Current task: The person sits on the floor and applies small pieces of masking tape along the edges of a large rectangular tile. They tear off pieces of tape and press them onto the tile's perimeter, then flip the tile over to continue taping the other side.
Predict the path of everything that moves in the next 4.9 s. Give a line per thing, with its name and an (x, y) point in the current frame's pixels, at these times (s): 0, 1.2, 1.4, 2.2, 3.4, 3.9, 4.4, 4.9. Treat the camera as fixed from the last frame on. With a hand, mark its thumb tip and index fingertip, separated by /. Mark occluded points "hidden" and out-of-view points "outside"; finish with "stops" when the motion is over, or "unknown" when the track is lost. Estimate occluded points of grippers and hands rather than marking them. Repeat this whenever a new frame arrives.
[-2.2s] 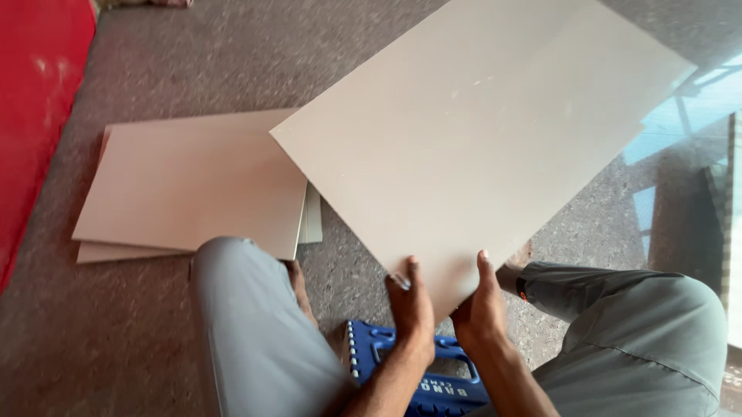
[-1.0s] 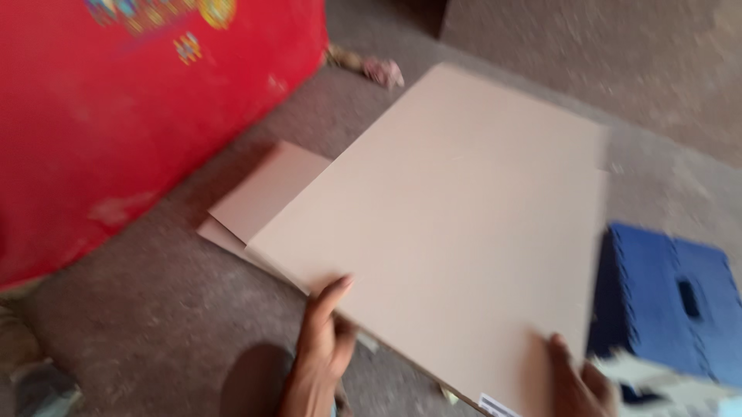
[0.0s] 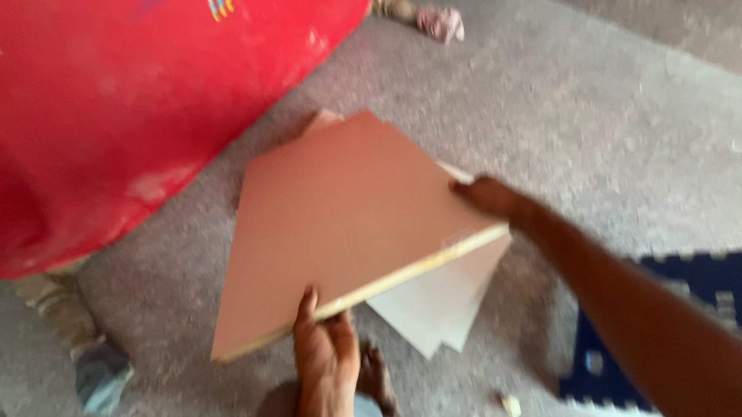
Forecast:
plain beige tile with small label: (342, 220) (477, 214) stops
left hand: (310, 284)/(314, 275) outside outside outside outside outside outside (541, 274)/(537, 299)
right hand: (452, 197)/(462, 203) outside outside outside outside outside outside outside

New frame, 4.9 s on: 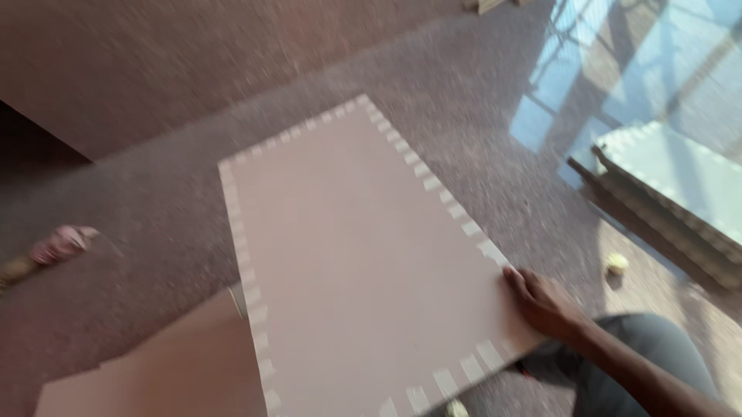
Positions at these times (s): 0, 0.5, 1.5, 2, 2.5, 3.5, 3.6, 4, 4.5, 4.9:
beige tile with tape-tabbed edges: (365, 261) (342, 245) (325, 232) (333, 236) (342, 240) (355, 246) (351, 249) (349, 245) (343, 239) (341, 239)
left hand: (237, 361)/(268, 363) (255, 378)/(277, 375) (340, 388)/(348, 386) unknown
right hand: (509, 272)/(510, 286) (552, 277)/(528, 289) (486, 319)/(486, 319) (472, 310)/(472, 307) (485, 328)/(485, 323) (521, 311)/(522, 310) (520, 313)/(521, 313) (522, 315)/(531, 317) (532, 310)/(536, 310) (529, 303)/(523, 308)

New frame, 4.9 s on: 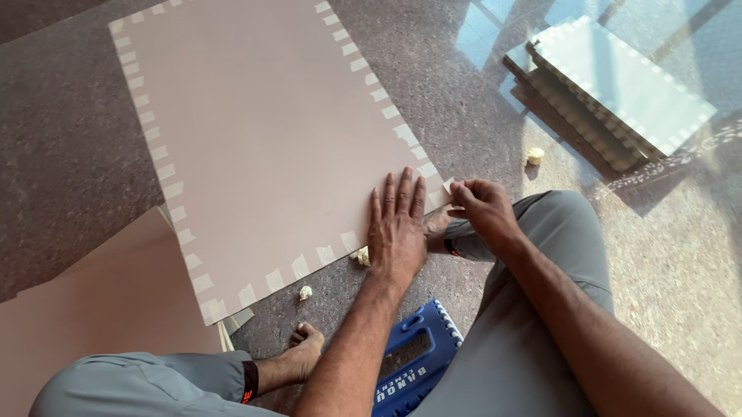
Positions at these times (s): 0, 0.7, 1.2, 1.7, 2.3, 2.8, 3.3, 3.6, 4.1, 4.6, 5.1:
beige tile with tape-tabbed edges: (267, 133) (267, 141) (267, 136) (265, 133) (260, 107) (259, 106) (264, 104) (262, 107) (267, 103) (266, 116) (270, 122)
small wad of masking tape pieces: (449, 185) (395, 230) hidden hidden hidden hidden hidden (414, 226) (412, 269) (412, 265) (412, 260)
left hand: (407, 234)/(419, 175) (416, 227)/(404, 204) (391, 208)/(386, 208) (410, 196)/(398, 192) (368, 204)/(362, 203) (413, 227)/(424, 246) (431, 220)/(439, 217) (416, 215)/(427, 220) (407, 273)/(409, 275) (375, 234)/(371, 239) (403, 231)/(408, 238)
right hand: (453, 184)/(449, 191) (410, 226)/(400, 235) (439, 216)/(438, 176) (438, 190)/(442, 153) (412, 213)/(418, 180) (429, 202)/(422, 168) (436, 239)/(437, 218) (404, 230)/(402, 196) (393, 233)/(400, 196) (400, 210)/(401, 194) (406, 242)/(411, 216)

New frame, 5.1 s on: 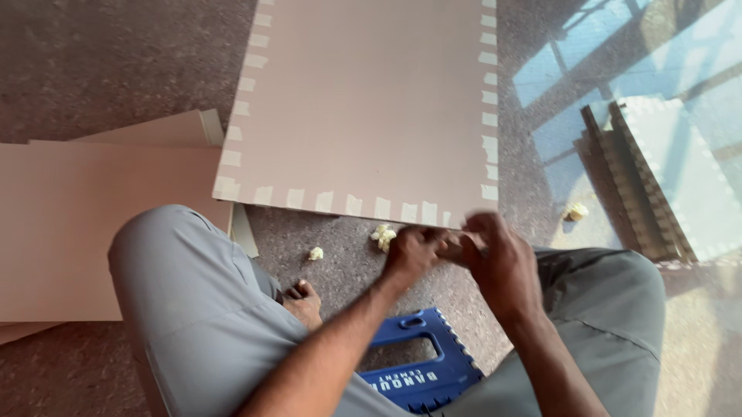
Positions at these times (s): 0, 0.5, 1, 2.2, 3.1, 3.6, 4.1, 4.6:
beige tile with tape-tabbed edges: (371, 75) (368, 69) (366, 70) (367, 67) (371, 66) (376, 50) (380, 52) (379, 59)
small wad of masking tape pieces: (439, 265) (444, 261) (424, 211) (410, 248) (414, 249) (393, 248) (379, 258) (405, 256)
left hand: (445, 235)/(443, 243) (447, 278)/(451, 269) (420, 211)/(426, 220) (406, 243)/(409, 233) (416, 243)/(420, 245) (386, 242)/(393, 236) (385, 256)/(387, 224) (409, 245)/(419, 239)
right hand: (452, 249)/(467, 226) (444, 223)/(457, 196) (446, 225)/(450, 206) (419, 224)/(446, 181) (431, 249)/(443, 224) (403, 221)/(415, 195) (429, 223)/(440, 194) (437, 208)/(439, 206)

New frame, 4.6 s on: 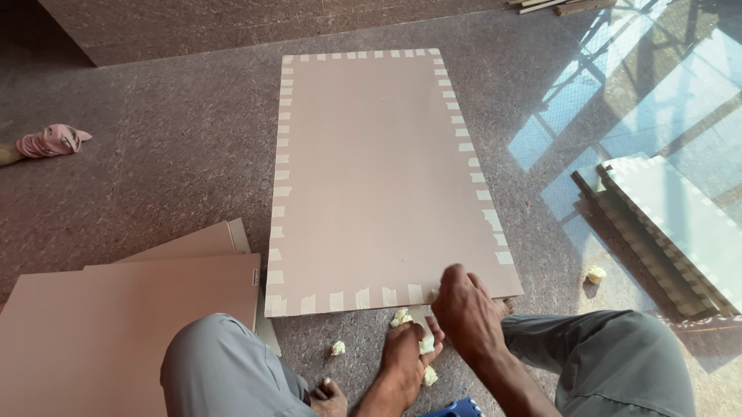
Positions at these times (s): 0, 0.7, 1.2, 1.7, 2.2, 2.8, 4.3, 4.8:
small wad of masking tape pieces: (425, 342) (415, 348) (394, 340) (410, 338) (432, 348) (440, 350) (441, 336) (445, 351)
left hand: (428, 330)/(436, 323) (418, 335)/(419, 336) (388, 315)/(395, 321) (410, 298)/(414, 315) (443, 306)/(450, 311) (446, 306)/(450, 314) (447, 313)/(450, 311) (436, 325)/(442, 319)
right hand: (448, 290)/(450, 287) (422, 305)/(424, 274) (412, 308)/(434, 264) (436, 298)/(446, 268) (452, 286)/(455, 260) (455, 325)/(450, 283) (458, 327)/(465, 302) (435, 299)/(446, 249)

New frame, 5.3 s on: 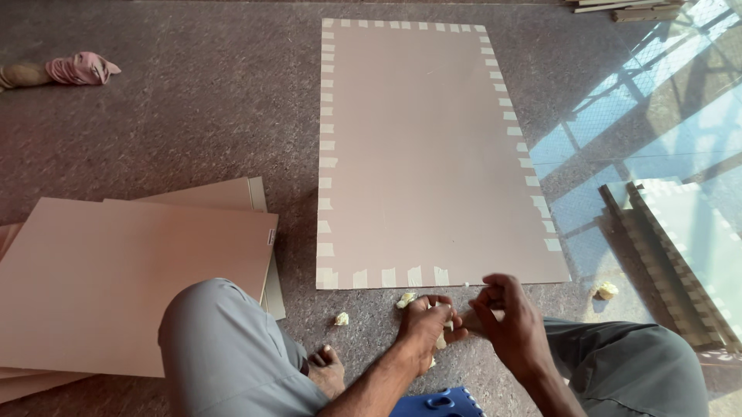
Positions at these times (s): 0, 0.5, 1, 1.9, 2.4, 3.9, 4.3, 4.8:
beige tile with tape-tabbed edges: (421, 139) (420, 138) (419, 138) (421, 137) (420, 140) (429, 159) (426, 153) (425, 142)
small wad of masking tape pieces: (443, 334) (448, 338) (452, 332) (443, 333) (428, 327) (417, 314) (425, 302) (412, 311)
left hand: (451, 315)/(452, 306) (458, 318)/(463, 309) (454, 308)/(471, 300) (442, 318)/(452, 314) (425, 298)/(435, 313) (415, 284)/(419, 300) (410, 276)/(430, 291) (420, 287)/(417, 296)
right hand: (472, 305)/(486, 279) (470, 296)/(473, 285) (470, 323)/(466, 306) (444, 285)/(446, 224) (448, 276)/(439, 240) (420, 282)/(434, 248) (429, 279)/(428, 250) (435, 295)/(435, 271)

